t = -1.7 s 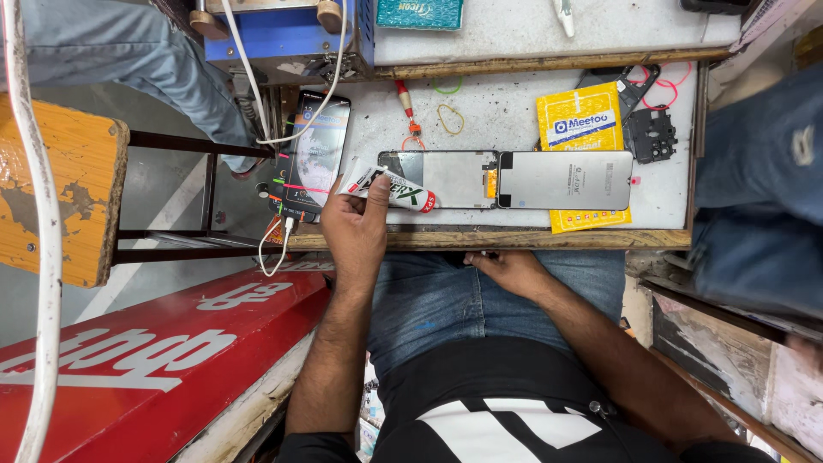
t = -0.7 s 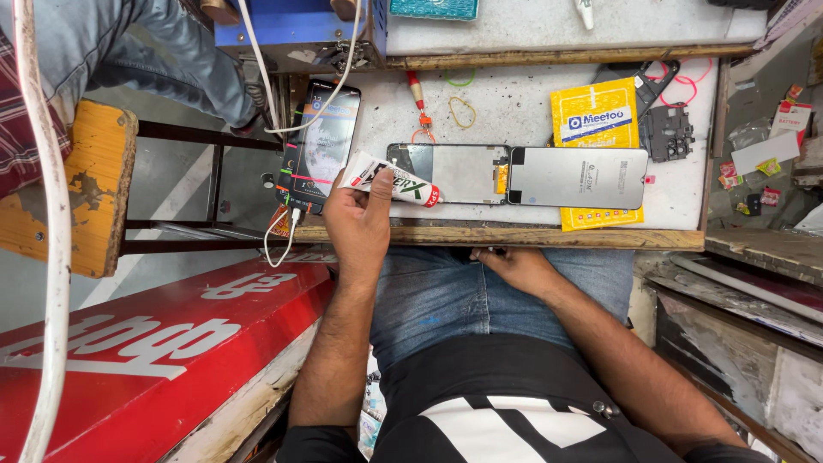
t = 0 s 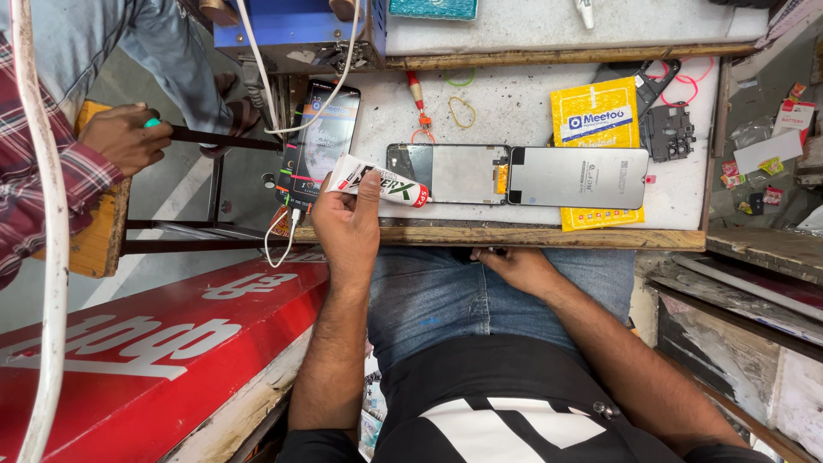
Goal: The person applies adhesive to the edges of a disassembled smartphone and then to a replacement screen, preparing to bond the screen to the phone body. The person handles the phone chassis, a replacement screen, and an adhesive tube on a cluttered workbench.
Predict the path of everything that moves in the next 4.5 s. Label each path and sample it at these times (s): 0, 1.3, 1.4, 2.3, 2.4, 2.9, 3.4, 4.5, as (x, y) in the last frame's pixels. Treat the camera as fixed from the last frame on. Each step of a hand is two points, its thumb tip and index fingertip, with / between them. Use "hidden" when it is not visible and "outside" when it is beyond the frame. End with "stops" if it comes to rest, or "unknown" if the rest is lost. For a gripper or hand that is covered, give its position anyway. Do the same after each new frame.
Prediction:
white adhesive tube: (379, 183) (364, 183) (362, 183) (341, 186) (338, 185) (330, 185) stops
left hand: (375, 173)/(372, 172) (358, 175)/(356, 172) (356, 176)/(353, 173) (333, 177)/(329, 172) (331, 176)/(326, 172) (322, 176)/(320, 173) stops

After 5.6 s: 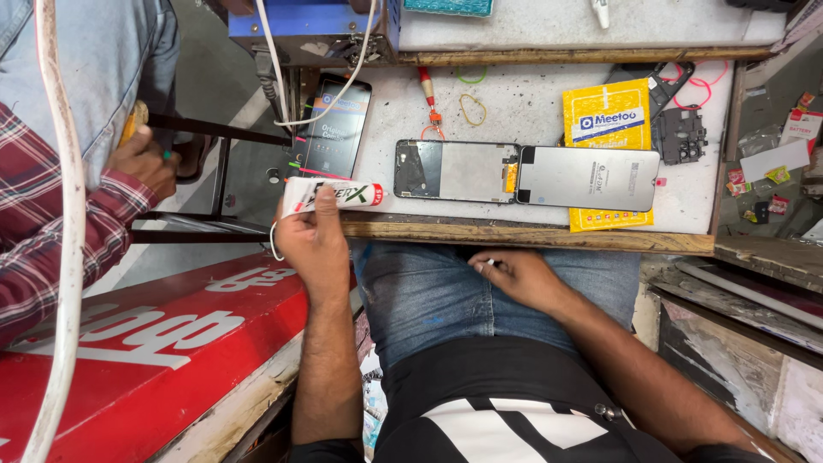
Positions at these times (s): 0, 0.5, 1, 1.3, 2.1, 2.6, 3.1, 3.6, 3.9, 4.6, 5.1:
white adhesive tube: (333, 194) (332, 197) (368, 222) (367, 226) (362, 217) stops
small white tube cap: (491, 262) (491, 286) hidden hidden outside stops
phone chassis: (457, 171) (457, 171) (457, 171) (457, 171) (457, 171) (457, 171) (457, 171) (457, 171) (462, 175) (462, 163) (481, 147)
replacement phone screen: (589, 177) (589, 177) (589, 177) (589, 177) (589, 177) (598, 180) (599, 179) (540, 173) (539, 172) (532, 181) (518, 183)
red-handled screwdriver: (428, 93) (428, 93) (428, 93) (428, 93) (428, 93) (428, 93) (428, 93) (428, 93) (455, 87) hidden hidden
left hand: (325, 188)/(323, 184) (328, 189)/(324, 183) (371, 241)/(380, 221) (387, 254)/(375, 225) (488, 249)/(490, 204) (583, 201)/(622, 171) (555, 220)/(614, 140) (465, 172)/(442, 101) (430, 111)/(430, 59) (443, 202)/(417, 155) (407, 209)/(377, 173)
right hand: (475, 270)/(469, 260) (481, 299)/(469, 282) (650, 50)/(630, 38) (668, 16)/outside (611, 124)/(589, 111) (822, 137)/(818, 124) (608, 159)/(589, 111) (555, 189)/(519, 168) (548, 192)/(520, 171) (538, 184)/(521, 178) (522, 194)/(521, 185)

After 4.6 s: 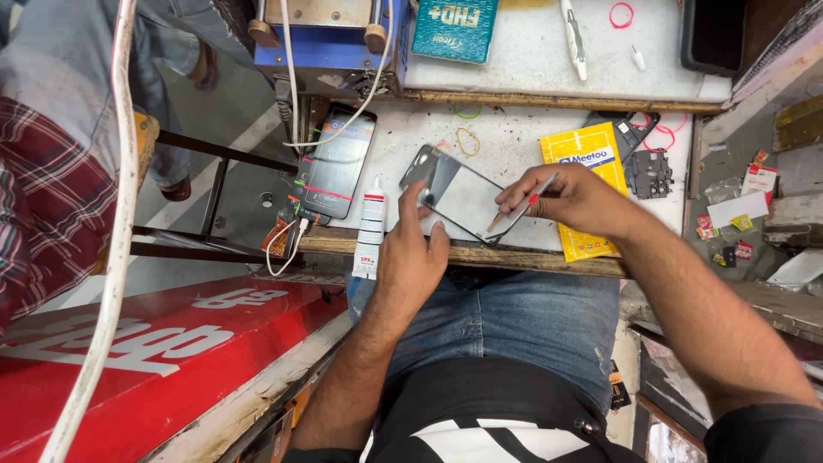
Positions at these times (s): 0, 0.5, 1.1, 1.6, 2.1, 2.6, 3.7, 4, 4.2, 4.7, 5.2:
white adhesive tube: (370, 233) (370, 233) (376, 223) (399, 254) (450, 240) (472, 229) (471, 230) (463, 233) (453, 235) (442, 241) (432, 234)
phone chassis: (457, 192) (474, 178) (460, 172) (454, 174) stops
replacement phone screen: (521, 208) (508, 210) (496, 178) (492, 170) (495, 167) stops
left hand: (439, 225)/(416, 181) (404, 230)/(379, 195) (385, 248)/(368, 213) (390, 270)/(385, 246) (432, 249)/(432, 233) (457, 238)/(457, 223) (459, 235)/(457, 220) (450, 237)/(449, 223) (441, 238)/(438, 224) (432, 241)/(427, 226) (425, 235)/(420, 218)
right hand: (526, 213)/(511, 206) (512, 222)/(511, 213) (505, 196)/(496, 178) (505, 194)/(497, 179) stops

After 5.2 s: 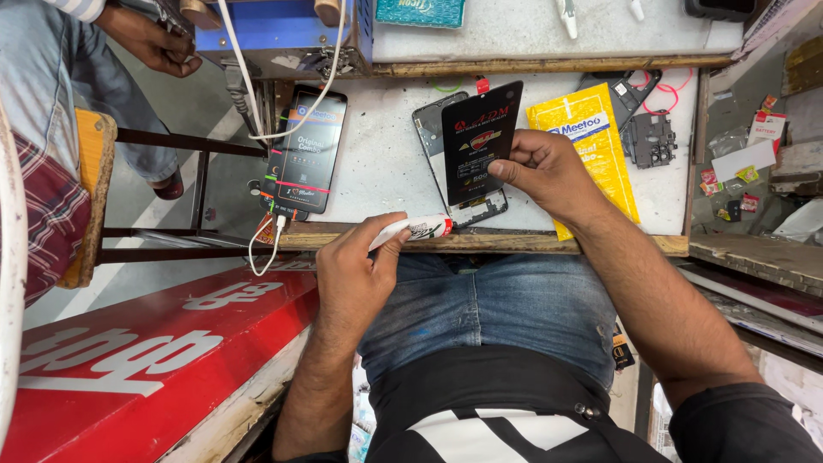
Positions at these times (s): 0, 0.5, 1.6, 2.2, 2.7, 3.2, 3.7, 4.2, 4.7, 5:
white adhesive tube: (413, 230) (412, 232) (361, 148) stops
phone chassis: (435, 152) (435, 151) (470, 208) (469, 146) (449, 183) (457, 178) (476, 179) (480, 179) stops
replacement phone screen: (480, 143) (481, 140) (459, 156) (440, 153) (449, 170) (457, 175) (476, 178) (480, 178) stops
left hand: (406, 230)/(400, 212) (406, 233)/(399, 214) (437, 145)/(418, 97) (407, 136)/(397, 111) (409, 167)/(395, 149) (438, 199)/(468, 147) (446, 209)/(487, 171) (448, 207)/(488, 169) (448, 206)/(490, 168) (455, 209)/(491, 173)
right hand: (493, 169)/(484, 156) (493, 167)/(484, 152) (484, 174)/(474, 167) (448, 226)/(465, 157) (474, 228)/(484, 140) (470, 221)/(488, 132) (512, 213)/(527, 141) (514, 250)/(509, 206) stops

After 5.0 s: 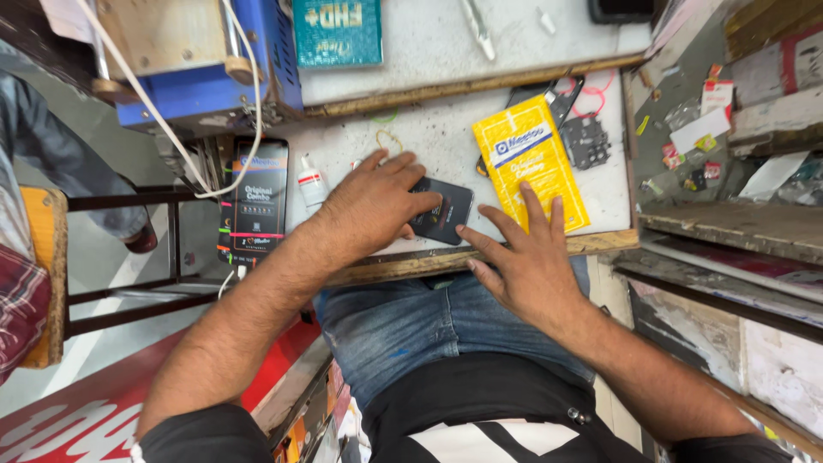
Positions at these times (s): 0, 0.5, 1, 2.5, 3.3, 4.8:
phone chassis: (430, 208) (435, 215) (452, 242) (419, 218) (337, 242) (420, 211)
replacement phone screen: (430, 207) (435, 217) (448, 253) (415, 222) (333, 245) hidden
yellow Meetoo packet: (531, 165) (531, 165) (531, 165) (531, 165) (505, 170) (448, 228)
left hand: (407, 239)/(435, 200) (430, 219)/(431, 198) (444, 244)/(428, 230) (403, 239)/(399, 222) (320, 248)/(330, 229) (422, 247)/(392, 183)
right hand: (472, 268)/(459, 231) (477, 251)/(487, 212) (468, 236)/(460, 215) (437, 232)/(432, 203) (489, 228)/(494, 167) (468, 234)/(445, 165)

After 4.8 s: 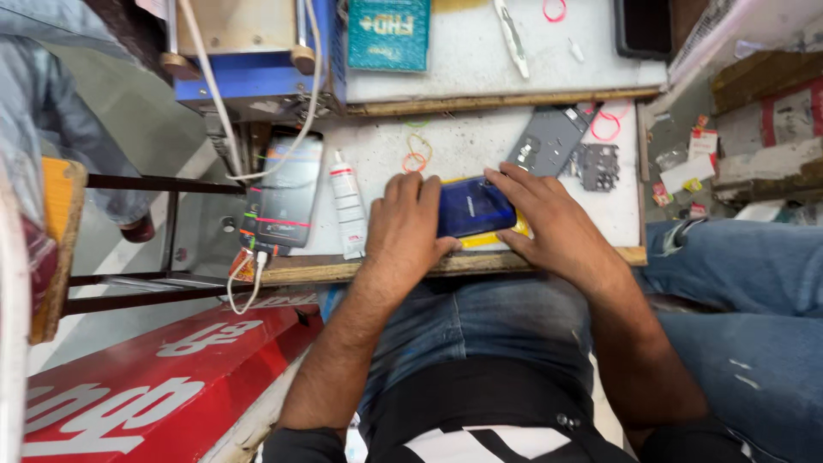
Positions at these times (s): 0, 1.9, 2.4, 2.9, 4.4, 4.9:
white adhesive tube: (348, 208) (348, 208) (348, 208) (335, 191) (374, 267) (375, 251)
blue phone back cover: (460, 208) (462, 209) (437, 156) (425, 151) stops
left hand: (456, 250)/(434, 186) (437, 254)/(440, 191) (422, 201)/(413, 149) (369, 228)/(344, 187) (360, 274)/(349, 259) (354, 259)/(345, 244)

